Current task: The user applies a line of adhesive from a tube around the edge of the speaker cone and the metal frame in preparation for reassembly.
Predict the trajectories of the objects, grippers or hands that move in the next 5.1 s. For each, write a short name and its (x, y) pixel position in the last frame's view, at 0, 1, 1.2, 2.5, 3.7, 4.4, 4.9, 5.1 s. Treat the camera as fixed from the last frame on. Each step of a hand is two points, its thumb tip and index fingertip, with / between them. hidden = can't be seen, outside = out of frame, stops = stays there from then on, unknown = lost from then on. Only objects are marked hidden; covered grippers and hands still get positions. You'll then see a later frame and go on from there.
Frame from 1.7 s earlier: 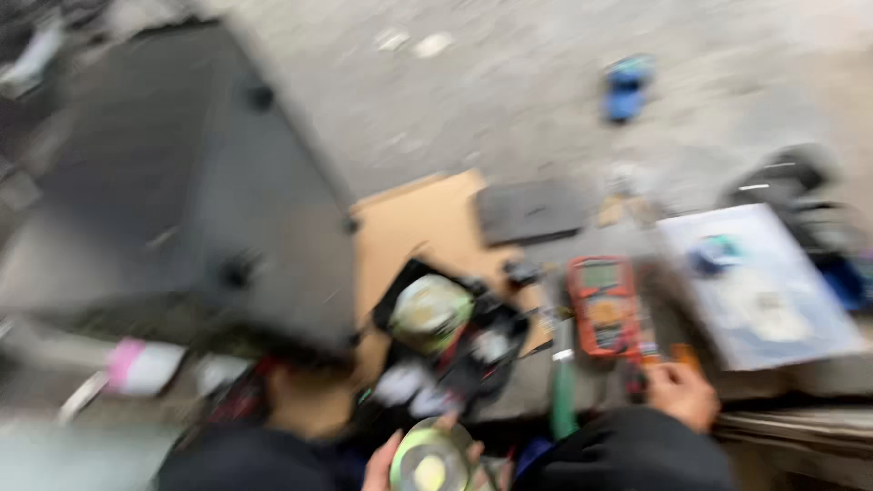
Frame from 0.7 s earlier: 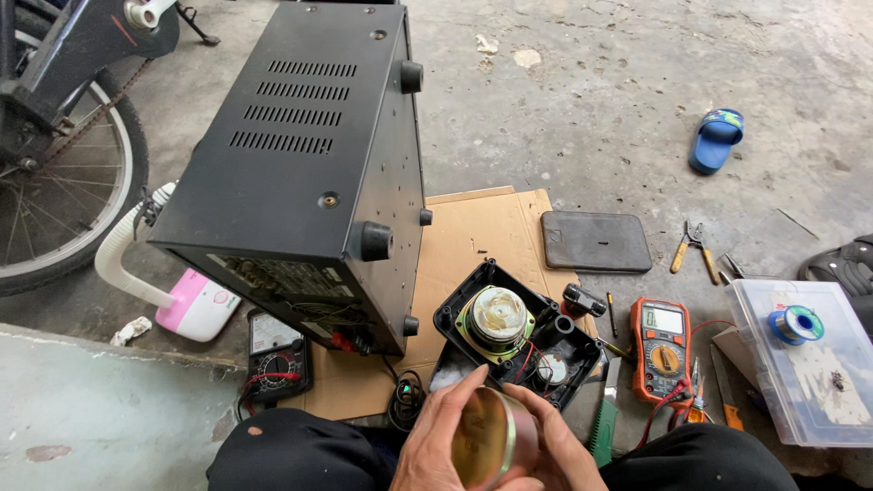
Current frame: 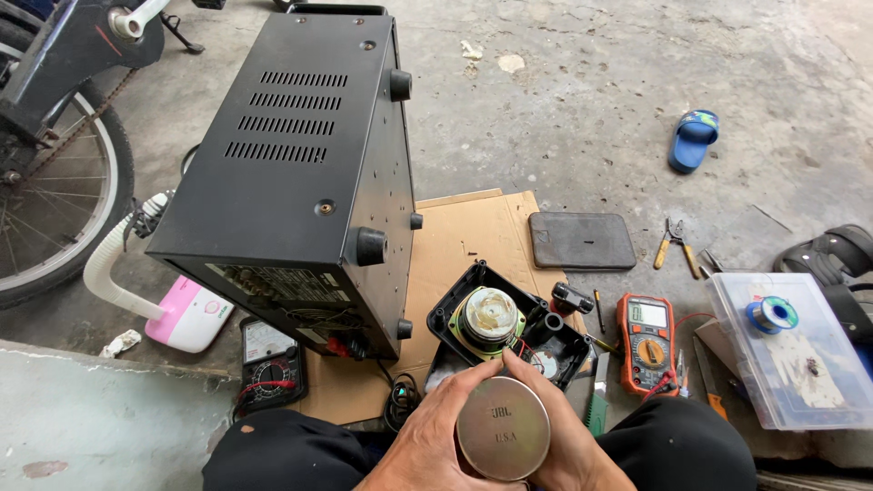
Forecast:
round metal JBL magnet cover: (502, 428) (518, 421) (508, 432) (490, 236) (507, 302) (480, 296) (486, 283) (484, 304)
left hand: (526, 474)/(503, 353) (501, 409)/(504, 394) unknown
right hand: (505, 351)/(464, 379) (523, 431)/(518, 400) (510, 427)/(512, 403) (474, 272)/(501, 207) (486, 330)/(506, 286) (475, 328)/(497, 266) (474, 310)/(495, 262) (471, 329)/(492, 278)

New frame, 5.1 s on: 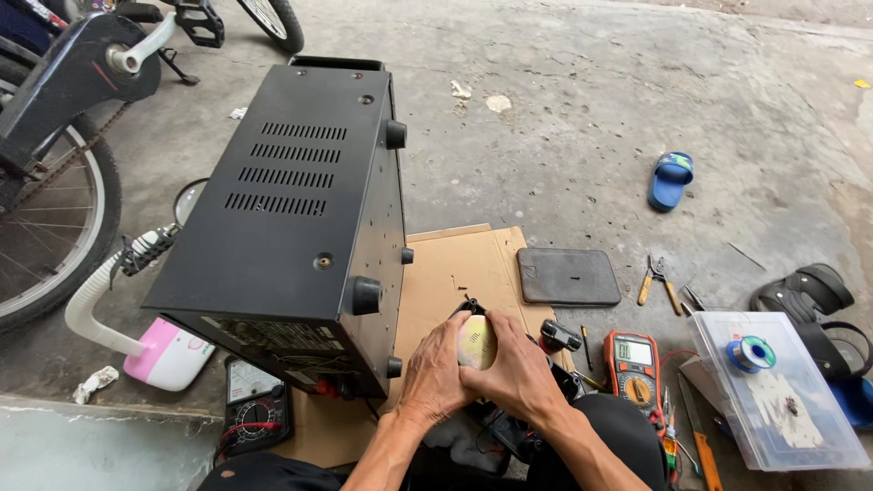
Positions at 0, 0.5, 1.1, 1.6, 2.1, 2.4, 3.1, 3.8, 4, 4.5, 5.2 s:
black speaker housing with drivers: (502, 396) (502, 396) (502, 396) (502, 396) (502, 396) (502, 396) (502, 396) (502, 396) (506, 378) (493, 379) (476, 378)
left hand: (487, 376)/(468, 313) (483, 369)/(472, 309) (489, 370)/(475, 312) (487, 374)/(475, 316) (487, 374)/(474, 313) (492, 377)/(473, 312) (487, 368)/(474, 312) (503, 380)/(473, 313) (494, 384)/(479, 316) (457, 380)/(450, 302) (433, 340)/(432, 305)
right hand: (463, 369)/(483, 316) (468, 368)/(489, 309) (473, 369)/(486, 318) (471, 373)/(489, 326) (473, 372)/(488, 324) (472, 368)/(487, 318) (471, 374)/(488, 319) (514, 344)/(525, 302) (551, 337)/(559, 322) (553, 367)/(546, 337) (460, 385)/(479, 312)

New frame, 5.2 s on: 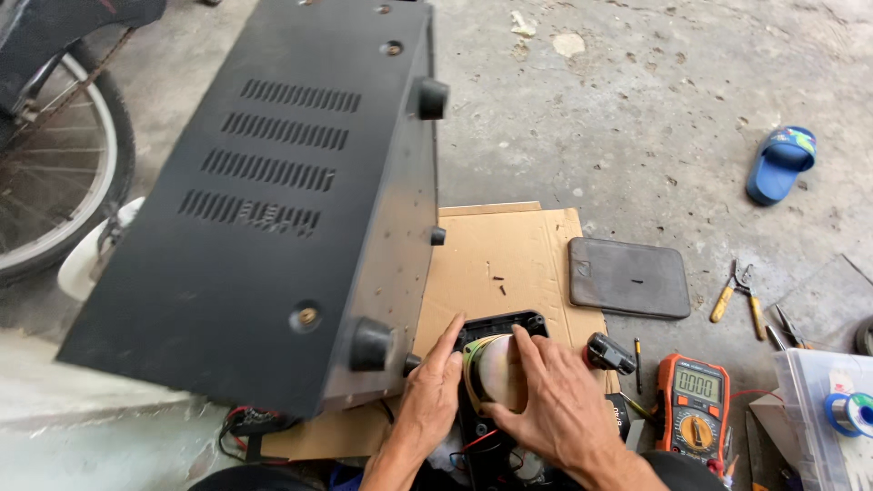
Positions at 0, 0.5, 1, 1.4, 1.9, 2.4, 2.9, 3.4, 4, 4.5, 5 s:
round metal JBL magnet cover: (501, 372) (495, 370) (503, 367) (501, 370) (509, 375) (522, 367) (520, 367) (519, 370) (499, 363) (498, 354) (499, 350)
black speaker housing with drivers: (505, 405) (509, 415) (512, 413) (511, 418) (510, 420) (522, 400) (519, 400) (522, 405) (509, 404) (508, 397) (507, 392)
left hand: (459, 359)/(462, 315) (486, 406)/(466, 329) (488, 397)/(479, 375) (484, 400)/(482, 351) (483, 404)/(474, 336) (541, 406)/(528, 327) (540, 402)/(511, 327) (536, 407)/(504, 317) (460, 359)/(443, 332) (453, 313)/(474, 309) (445, 305)/(471, 307)
right hand: (485, 412)/(518, 328) (485, 406)/(507, 332) (484, 407)/(503, 331) (486, 407)/(504, 330) (570, 391)/(570, 319) (530, 321)/(518, 301) (524, 316)/(527, 320) (539, 324)/(533, 294) (501, 406)/(500, 316) (470, 364)/(511, 316) (479, 348)/(501, 318)

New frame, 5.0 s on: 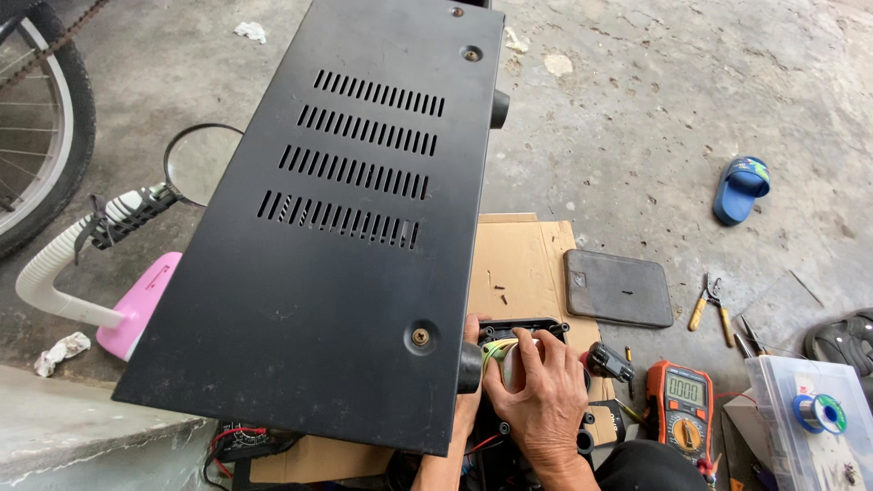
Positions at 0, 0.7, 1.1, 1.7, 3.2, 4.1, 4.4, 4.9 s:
left hand: (458, 319)/(482, 320) (457, 322)/(480, 325) (468, 318)/(489, 322) (411, 334)/(430, 335) (465, 316)/(484, 323) (478, 356)/(457, 334) (514, 371)/(495, 345) (503, 367)/(492, 340)
right hand: (494, 362)/(518, 332) (495, 360)/(515, 328) (496, 362)/(513, 331) (503, 387)/(507, 357) (497, 423)/(514, 334) (522, 432)/(522, 329) (518, 426)/(534, 335) (512, 423)/(523, 334)

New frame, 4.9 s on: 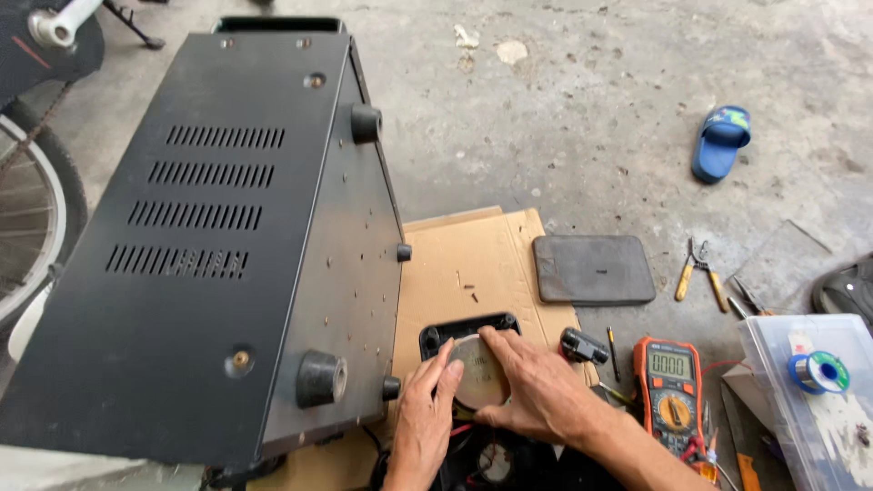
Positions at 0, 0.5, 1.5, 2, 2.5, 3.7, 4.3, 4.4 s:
round metal JBL magnet cover: (479, 372) (481, 373) (497, 373) (499, 376) (498, 373) (480, 374) stops
black speaker housing with drivers: (480, 408) (480, 408) (489, 409) (480, 404) (499, 408) (487, 411) stops
left hand: (458, 362)/(454, 337) (460, 363)/(455, 338) (486, 412)/(508, 330) (497, 410)/(514, 340) (508, 406)/(482, 323) (468, 375)/(461, 346) (472, 369)/(463, 350) (472, 368)/(462, 348)
right hand: (479, 417)/(483, 328) (483, 420)/(484, 328) (561, 433)/(569, 396) (535, 439)/(531, 411) (578, 429)/(574, 399) (489, 416)/(481, 331) (488, 407)/(461, 339) (489, 408)/(459, 342)

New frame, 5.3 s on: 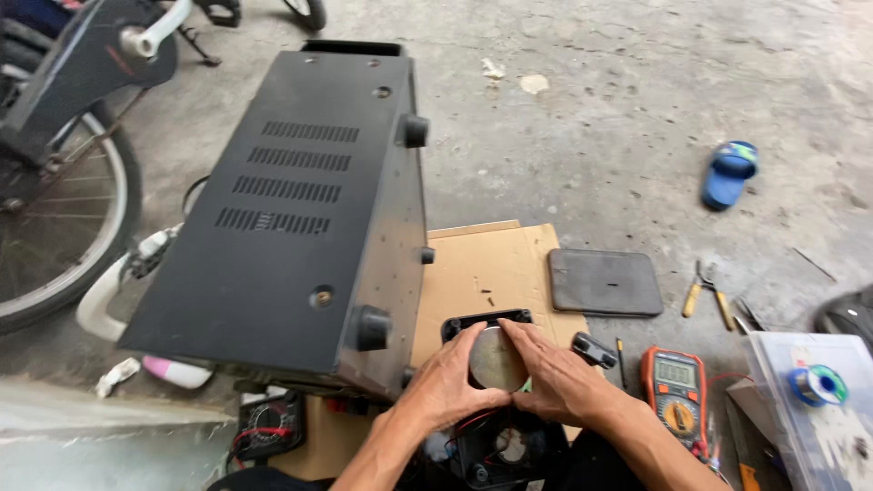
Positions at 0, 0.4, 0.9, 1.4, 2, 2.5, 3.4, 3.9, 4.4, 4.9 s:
left hand: (508, 397)/(485, 324) (516, 397)/(493, 324) (515, 397)/(491, 322) (515, 394)/(493, 324) (495, 406)/(464, 331) (536, 390)/(486, 324) (500, 386)/(479, 328) (496, 388)/(478, 329) (433, 371)/(429, 354) (463, 336)/(463, 337)
right hand: (517, 397)/(504, 322) (494, 401)/(495, 325) (501, 400)/(496, 327) (499, 402)/(498, 326) (539, 371)/(534, 325) (527, 379)/(509, 323) (490, 389)/(503, 321) (490, 389)/(506, 322) (462, 380)/(482, 328) (470, 357)/(485, 343)

